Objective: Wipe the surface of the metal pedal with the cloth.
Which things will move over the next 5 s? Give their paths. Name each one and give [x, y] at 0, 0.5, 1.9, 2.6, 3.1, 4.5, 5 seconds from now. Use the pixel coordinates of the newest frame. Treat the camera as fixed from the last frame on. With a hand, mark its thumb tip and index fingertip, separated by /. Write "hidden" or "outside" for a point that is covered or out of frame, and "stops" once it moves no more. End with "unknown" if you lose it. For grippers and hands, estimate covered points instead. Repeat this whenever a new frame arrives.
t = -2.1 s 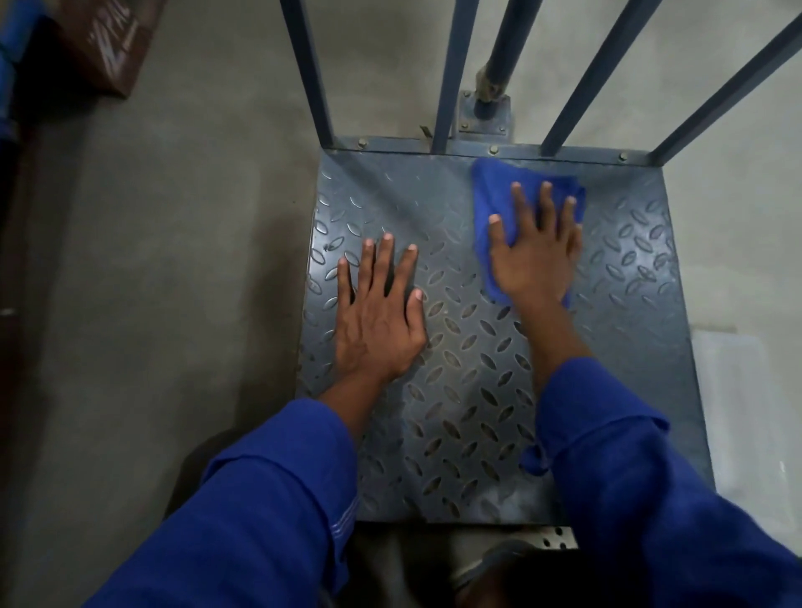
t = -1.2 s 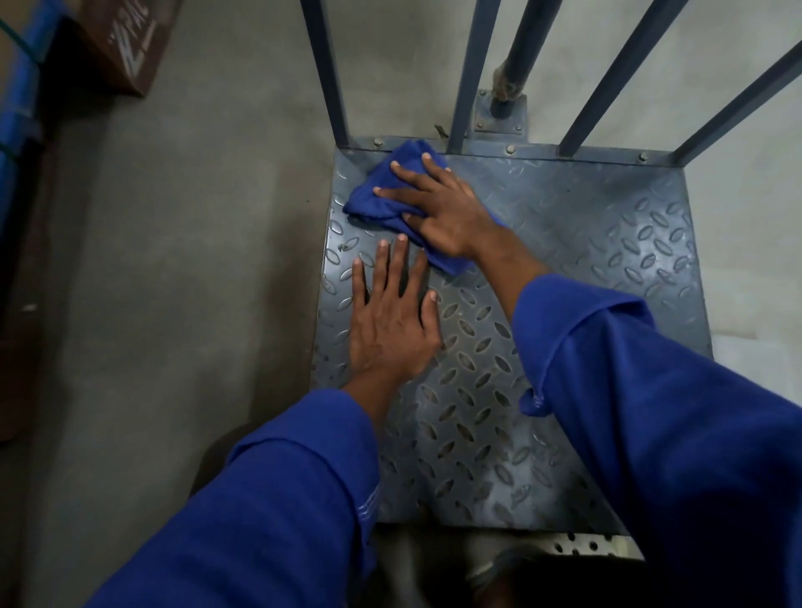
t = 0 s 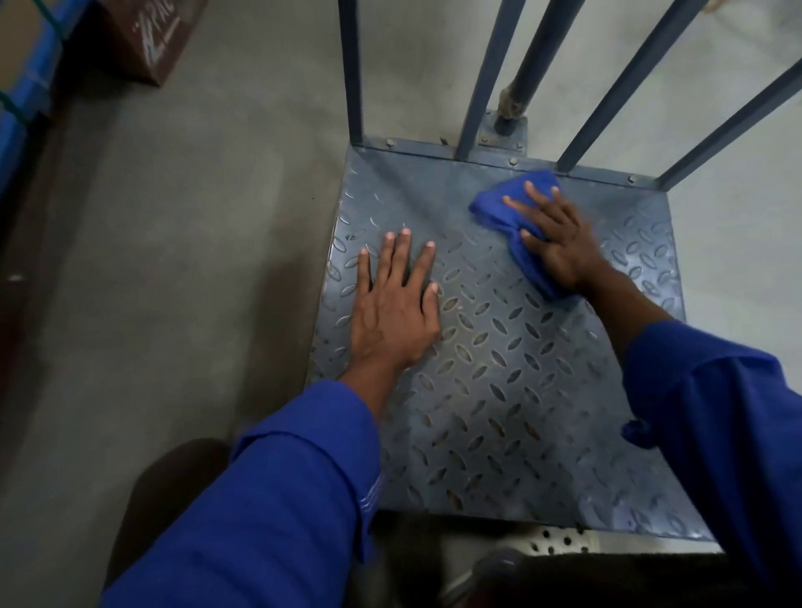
blue cloth: [526, 228] [379, 209] [377, 214] [509, 261] [487, 308] [430, 266] [505, 270]
left hand: [431, 279]/[424, 235] [398, 334]/[381, 284] [400, 332]/[381, 281] [402, 333]/[388, 282] [385, 246]/[404, 217] [381, 187]/[397, 164] [374, 183]/[397, 162]
right hand: [520, 229]/[511, 198] [363, 220]/[342, 188] [364, 224]/[357, 186] [491, 259]/[497, 225] [464, 305]/[471, 267] [400, 265]/[407, 226] [480, 262]/[501, 230]

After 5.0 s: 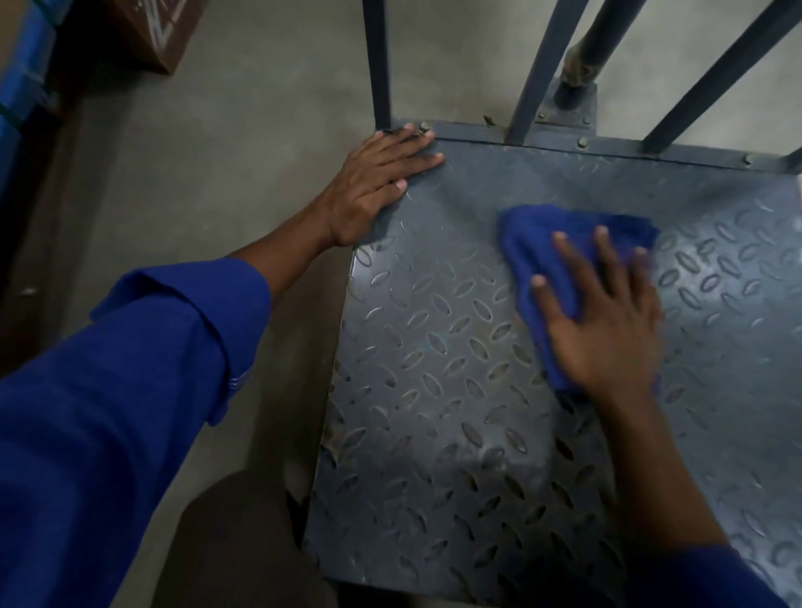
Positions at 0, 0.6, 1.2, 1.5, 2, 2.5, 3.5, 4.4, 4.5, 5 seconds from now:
blue cloth: [574, 286] [497, 345] [392, 400] [609, 400] [447, 478] [375, 519] [377, 504] [577, 490] [621, 507] [455, 387]
left hand: [405, 177]/[434, 149] [412, 191]/[424, 152] [399, 222]/[406, 180] [401, 248]/[401, 204] [381, 280]/[386, 237] [375, 281]/[387, 243] [376, 318]/[385, 282] [388, 435]/[370, 375] [393, 441]/[373, 381] [376, 433]/[366, 384]
right hand: [540, 277]/[567, 232] [476, 351]/[479, 301] [362, 424]/[360, 363] [575, 393]/[597, 343] [423, 485]/[424, 425] [340, 538]/[341, 476] [344, 520]/[352, 456] [535, 480]/[567, 425] [573, 489]/[615, 444] [420, 410]/[413, 354]

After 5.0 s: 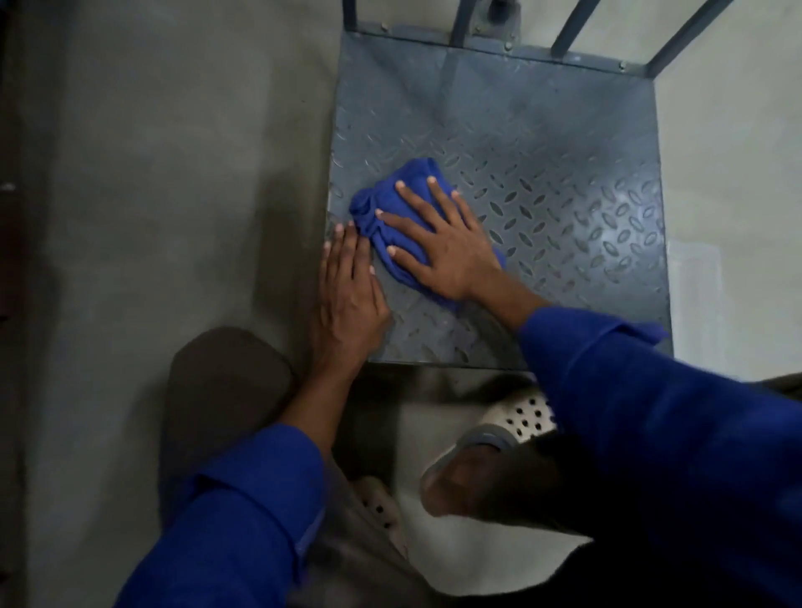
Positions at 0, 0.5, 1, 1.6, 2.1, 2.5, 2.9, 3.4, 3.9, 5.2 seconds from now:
blue cloth: [419, 228] [361, 180] [351, 224] [338, 238] [319, 313] [322, 335] [365, 292] [422, 323] [465, 320] [627, 322]
left hand: [363, 262]/[352, 228] [377, 264]/[354, 228] [382, 344]/[359, 307] [410, 389]/[395, 331] [424, 404]/[400, 351] [425, 404]/[400, 353] [401, 385]/[384, 348] [340, 335]/[340, 304] [404, 320]/[388, 281] [531, 294]/[509, 249]
right hand: [394, 246]/[386, 208] [358, 203]/[329, 166] [354, 247]/[320, 214] [328, 268]/[299, 235] [320, 340]/[286, 321] [329, 364]/[286, 343] [371, 312]/[339, 281] [403, 343]/[385, 301] [444, 339]/[432, 297] [606, 328]/[634, 291]

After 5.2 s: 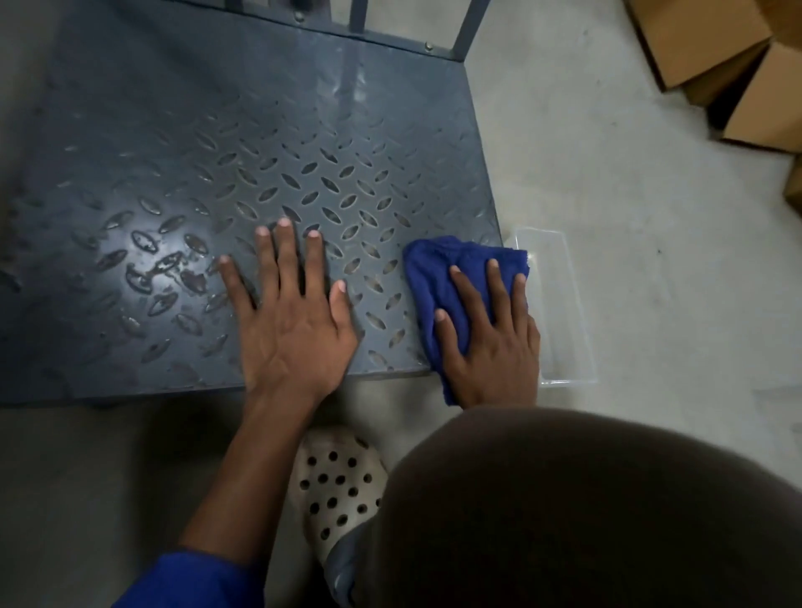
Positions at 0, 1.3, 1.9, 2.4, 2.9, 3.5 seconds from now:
blue cloth: [464, 301] [430, 85] [68, 106] [313, 120] [327, 141] [272, 175]
left hand: [339, 276]/[305, 224] [349, 158]/[331, 115] [185, 245]/[125, 197] [234, 239]/[179, 193] [277, 259]/[220, 209] [260, 295]/[194, 245]
right hand: [442, 312]/[465, 264] [399, 77]/[420, 56] outside [282, 119]/[299, 82] [281, 139]/[305, 100] [244, 189]/[248, 142]

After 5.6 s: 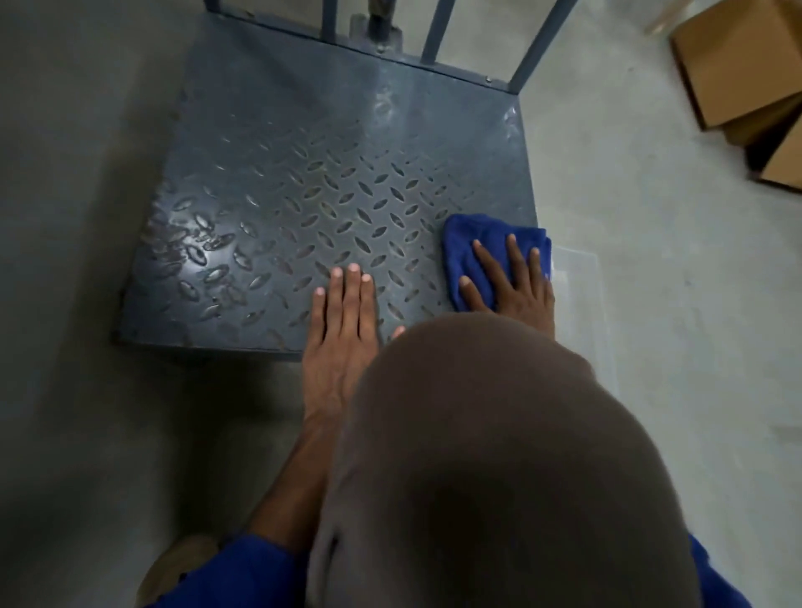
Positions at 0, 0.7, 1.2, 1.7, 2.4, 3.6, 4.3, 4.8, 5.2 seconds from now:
blue cloth: [494, 263] [230, 247] [327, 266] [415, 284] [189, 275] [181, 91] [163, 298] [215, 320] [215, 327]
left hand: [381, 298]/[352, 260] [237, 321]/[171, 290] [277, 332]/[212, 296] [312, 343]/[277, 307] [156, 360]/[118, 329] [202, 278]/[176, 240] [23, 347]/[45, 314] [136, 282]/[146, 243] [140, 266]/[159, 225]
right hand: [468, 279]/[483, 238] [211, 274]/[190, 228] unknown

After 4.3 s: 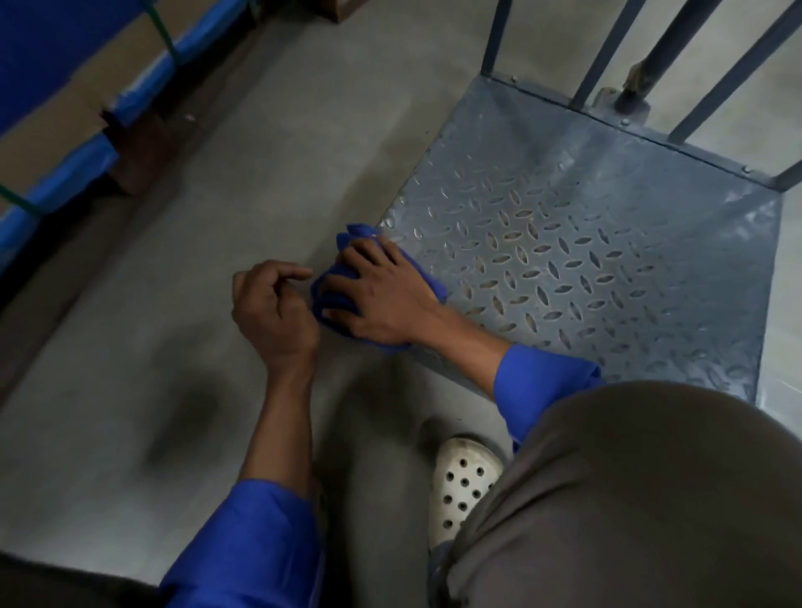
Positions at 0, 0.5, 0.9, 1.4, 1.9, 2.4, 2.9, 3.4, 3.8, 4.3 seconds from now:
blue cloth: [370, 283] [399, 314] [399, 320] [431, 349] [419, 347] [369, 334] [349, 318] [433, 373] [339, 313] [385, 347]
left hand: [288, 285]/[307, 268] [360, 265]/[375, 239] [368, 255]/[389, 229] [366, 245]/[395, 228] [372, 248]/[403, 221] [377, 243]/[410, 224] [379, 238]/[409, 221] [378, 237]/[409, 220] [379, 237]/[415, 217] [380, 238]/[415, 217]
right hand: [332, 309]/[331, 291] [398, 344]/[368, 330] [401, 353]/[363, 309] [438, 384]/[392, 332] [433, 383]/[385, 340] [377, 366]/[333, 339] [360, 338]/[327, 294] [441, 402]/[398, 352] [346, 337]/[308, 299] [402, 375]/[357, 334]

